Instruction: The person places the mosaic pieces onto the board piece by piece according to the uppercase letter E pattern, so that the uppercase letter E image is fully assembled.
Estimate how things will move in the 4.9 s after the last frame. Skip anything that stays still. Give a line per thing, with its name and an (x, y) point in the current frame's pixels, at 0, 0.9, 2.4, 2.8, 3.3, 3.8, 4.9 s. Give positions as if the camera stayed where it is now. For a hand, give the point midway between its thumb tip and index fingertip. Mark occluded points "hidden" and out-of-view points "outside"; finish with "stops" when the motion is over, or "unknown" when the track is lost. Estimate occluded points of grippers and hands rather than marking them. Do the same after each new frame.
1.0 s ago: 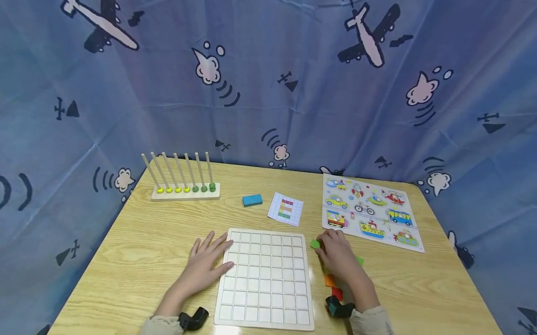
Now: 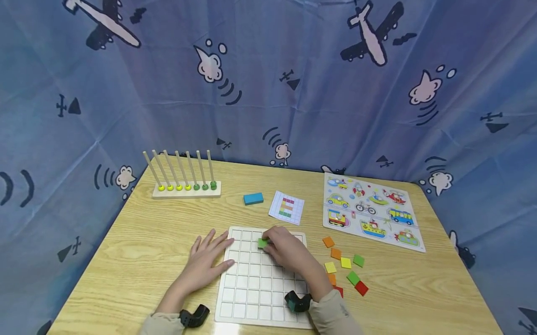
orange square mosaic tile: (328, 242) (328, 242) (328, 241) (302, 239) (269, 247) stops
right hand: (272, 243) (268, 246) (336, 239) (311, 239) (277, 247) (275, 248) (325, 243)

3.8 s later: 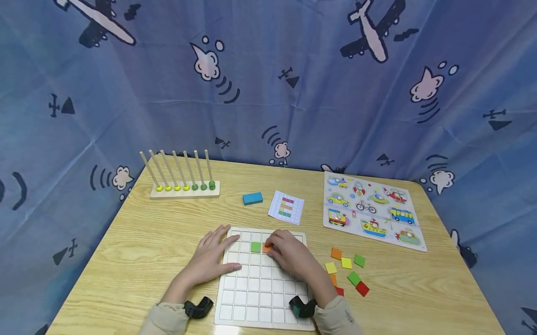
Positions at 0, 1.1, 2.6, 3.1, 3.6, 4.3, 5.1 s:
orange square mosaic tile: (336, 253) hidden (287, 249) (278, 249) stops
right hand: (275, 248) (325, 243) (296, 250) (286, 249) (285, 249) (318, 247) (361, 259)

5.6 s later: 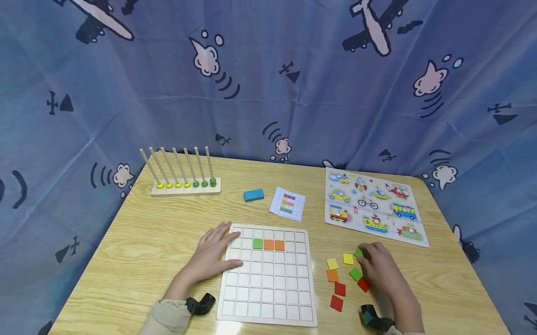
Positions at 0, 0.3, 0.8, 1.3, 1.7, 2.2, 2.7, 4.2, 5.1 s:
green square mosaic tile: (359, 253) (338, 246) (276, 250) (259, 254) stops
pale yellow square mosaic tile: (332, 264) (332, 264) (332, 264) (332, 264) (332, 264) (332, 264) hidden (292, 252) (262, 257)
right hand: (366, 252) (345, 245) (286, 254) (268, 257) (265, 257) (264, 257) (311, 251) (302, 255) (273, 261)

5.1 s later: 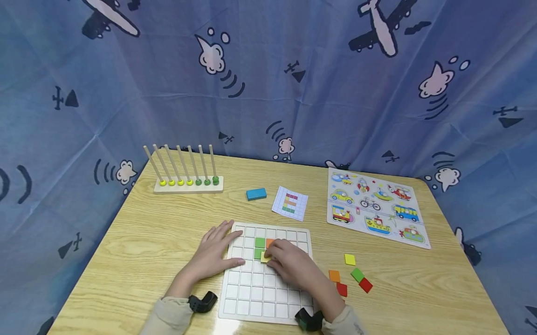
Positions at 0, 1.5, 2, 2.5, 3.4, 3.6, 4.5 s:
pale yellow square mosaic tile: (265, 257) (259, 266) stops
bright yellow square mosaic tile: (350, 260) (350, 260) (350, 259) (344, 254) (281, 263) (274, 266) (269, 267)
right hand: (275, 260) (310, 256) (357, 261) (351, 254) (291, 266) (284, 268) (279, 269)

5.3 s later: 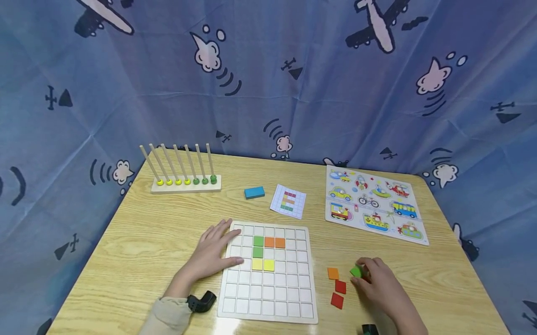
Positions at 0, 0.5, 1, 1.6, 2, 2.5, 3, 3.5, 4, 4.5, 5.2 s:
green square mosaic tile: (356, 272) (353, 268) (347, 262) (285, 264) (281, 266) stops
red square mosaic tile: (363, 281) (363, 281) (363, 281) (363, 281) (363, 281) (363, 281) (361, 278) (359, 277) (355, 270) (309, 261) (260, 276)
right hand: (360, 271) (362, 270) (354, 262) (296, 266) (290, 268) (288, 268) (323, 262) (366, 277) (362, 270) (317, 266) (268, 279)

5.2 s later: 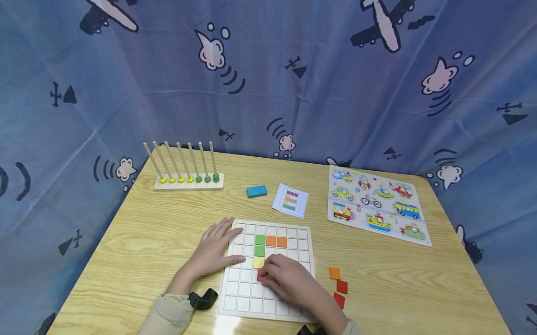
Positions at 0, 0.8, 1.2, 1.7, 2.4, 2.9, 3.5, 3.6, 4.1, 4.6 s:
orange square mosaic tile: (335, 274) (335, 274) (335, 274) (334, 272) (322, 262) (274, 281) (256, 292) stops
right hand: (269, 278) (265, 279) (287, 269) (342, 270) (328, 262) (282, 283) (265, 292) stops

